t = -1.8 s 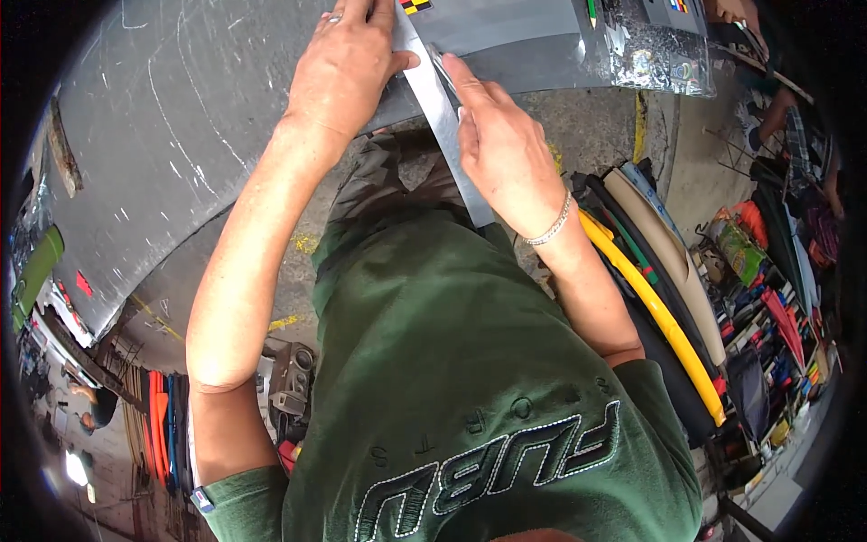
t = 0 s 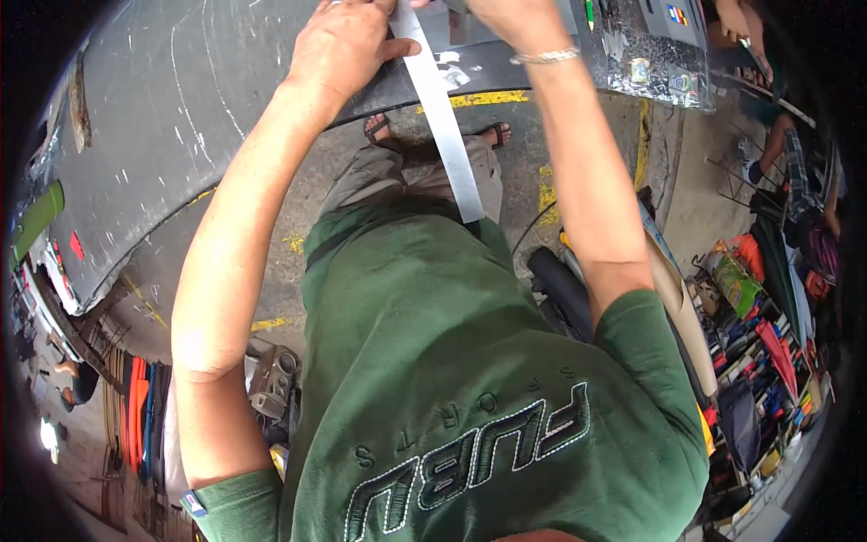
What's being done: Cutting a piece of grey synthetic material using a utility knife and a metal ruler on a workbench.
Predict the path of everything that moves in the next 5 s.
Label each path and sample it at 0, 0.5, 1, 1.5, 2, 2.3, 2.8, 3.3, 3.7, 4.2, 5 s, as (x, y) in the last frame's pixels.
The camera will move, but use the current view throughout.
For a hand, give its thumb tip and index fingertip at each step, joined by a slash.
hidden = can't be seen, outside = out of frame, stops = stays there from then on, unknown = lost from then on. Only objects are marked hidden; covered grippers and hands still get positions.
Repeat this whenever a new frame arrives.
long metal ruler: (417, 57) (424, 60) (422, 61) (425, 61) (423, 62) (420, 63) (423, 62) (424, 61) (427, 57) (410, 39) (395, 20)
utility knife: hidden hidden hidden hidden hidden hidden hidden hidden hidden (617, 41) (460, 142)
grey fabric panel with flag patch: (474, 30) (474, 30) (474, 30) (474, 30) (474, 30) (474, 30) (474, 30) (474, 30) (474, 30) (474, 30) outside
left hand: (421, 54)/outside (410, 48)/outside (418, 44)/(397, 11) (420, 44)/(391, 11) (417, 45)/(389, 15) (418, 46)/(389, 15) (420, 45)/(392, 13) (418, 55)/(397, 8) (423, 50)/outside (419, 57)/outside outside
right hand: outside outside outside outside outside outside outside outside outside (663, 80)/(653, 55) (447, 156)/(466, 145)

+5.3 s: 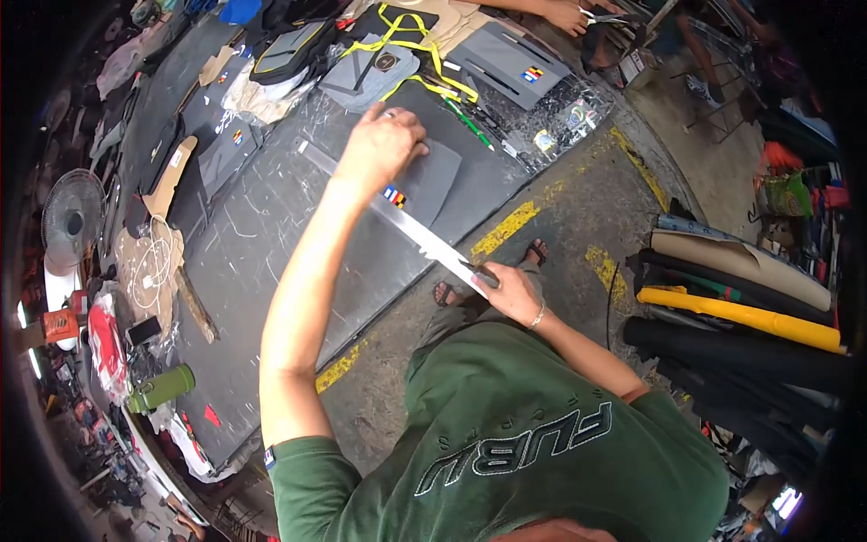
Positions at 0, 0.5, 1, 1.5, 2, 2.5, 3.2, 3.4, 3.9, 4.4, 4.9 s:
long metal ruler: (400, 220) (521, 162) (502, 126) (400, 214) (380, 212) (391, 217) (395, 220) (394, 220) (394, 219) (385, 216) (384, 213)
utility knife: (482, 275) (589, 256) (568, 249) (501, 276) (465, 266) (459, 270) (461, 274) (461, 275) (463, 273) (468, 276) (470, 279)
grey fabric panel with flag patch: (410, 173) (363, 143) (417, 191) (420, 183) stops
left hand: (426, 149)/(417, 140) (308, 173)/(309, 173) (415, 228)/(377, 202) (382, 230)/(348, 210) (387, 217)/(348, 185) (388, 220)/(348, 190) unknown
right hand: (477, 285)/(485, 272) (576, 245)/(584, 251) (551, 234)/(552, 243) (491, 277)/(504, 272) (462, 275)/(459, 241) (466, 280)/(450, 242) (469, 284)/(449, 245) (468, 284)/(449, 246) (469, 280)/(451, 245) stops

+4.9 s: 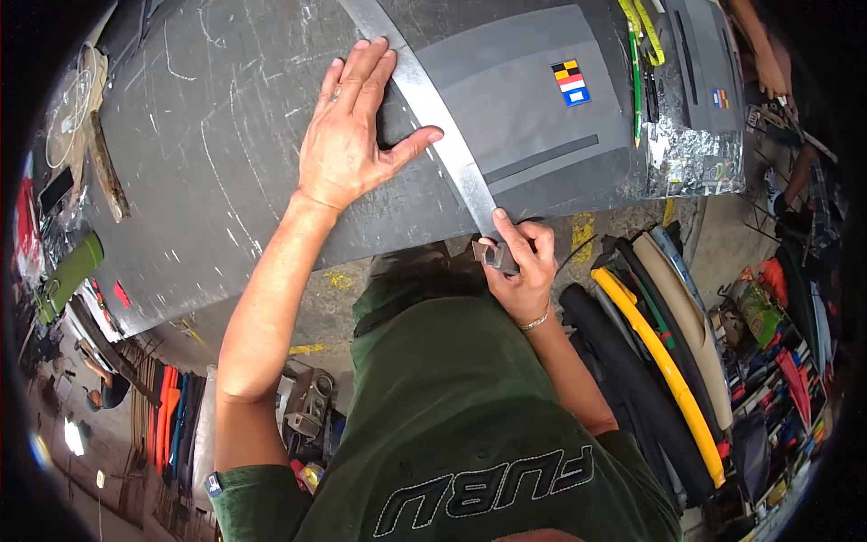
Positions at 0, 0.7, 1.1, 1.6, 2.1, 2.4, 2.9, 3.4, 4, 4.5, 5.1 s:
long metal ruler: (427, 104) (429, 104) (430, 104) (432, 107) (430, 105) (438, 116) (452, 133) stops
utility knife: (497, 256) (498, 257) (500, 253) (500, 246) (498, 242) (493, 239) (536, 220) (470, 112) (461, 106) stops
left hand: (438, 133)/(400, 52) (437, 133)/(401, 52) (394, 97)/(400, 51) (376, 100)/(373, 37) (386, 92)/(383, 40) (437, 115)/(397, 51) (447, 113)/(402, 45) (448, 108)/(409, 40) (455, 115)/(412, 47) (445, 122)/(411, 50) (445, 120)/(412, 50)
right hand: (490, 245)/(503, 213) (490, 245)/(502, 213) (493, 244)/(503, 212) (495, 243)/(503, 208) (494, 242)/(501, 205) (494, 241)/(501, 204) (530, 226)/(552, 185) (491, 146)/(480, 85) (492, 148)/(472, 87) stops

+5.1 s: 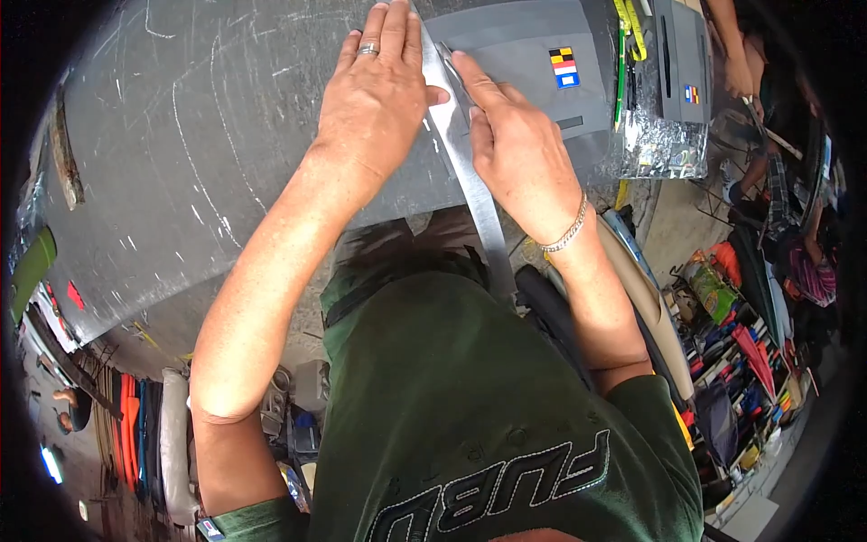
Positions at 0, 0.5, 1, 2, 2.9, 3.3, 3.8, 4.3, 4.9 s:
long metal ruler: (446, 108) (446, 110) (445, 113) (431, 83) (430, 75) (432, 80) (432, 88) (434, 101) (434, 101)
utility knife: (458, 75) (457, 77) (642, 93) (604, 67) (598, 77) (594, 63) (589, 28) (603, 19) hidden
left hand: (438, 91)/(412, 20) (441, 85)/(415, 13) (432, 87)/(404, 16) (445, 114)/(409, 28) (441, 116)/(405, 26) (439, 112)/(400, 26) (435, 95)/(398, 17) (369, 147)/(322, 105) unknown
right hand: (488, 118)/(466, 61) (489, 123)/(467, 62) (680, 65)/(638, 35) (588, 27)/(575, 32) (599, 32)/(578, 33) (588, 27)/(571, 31) (566, 16)/(565, 31) (595, 20)/(614, 17) unknown

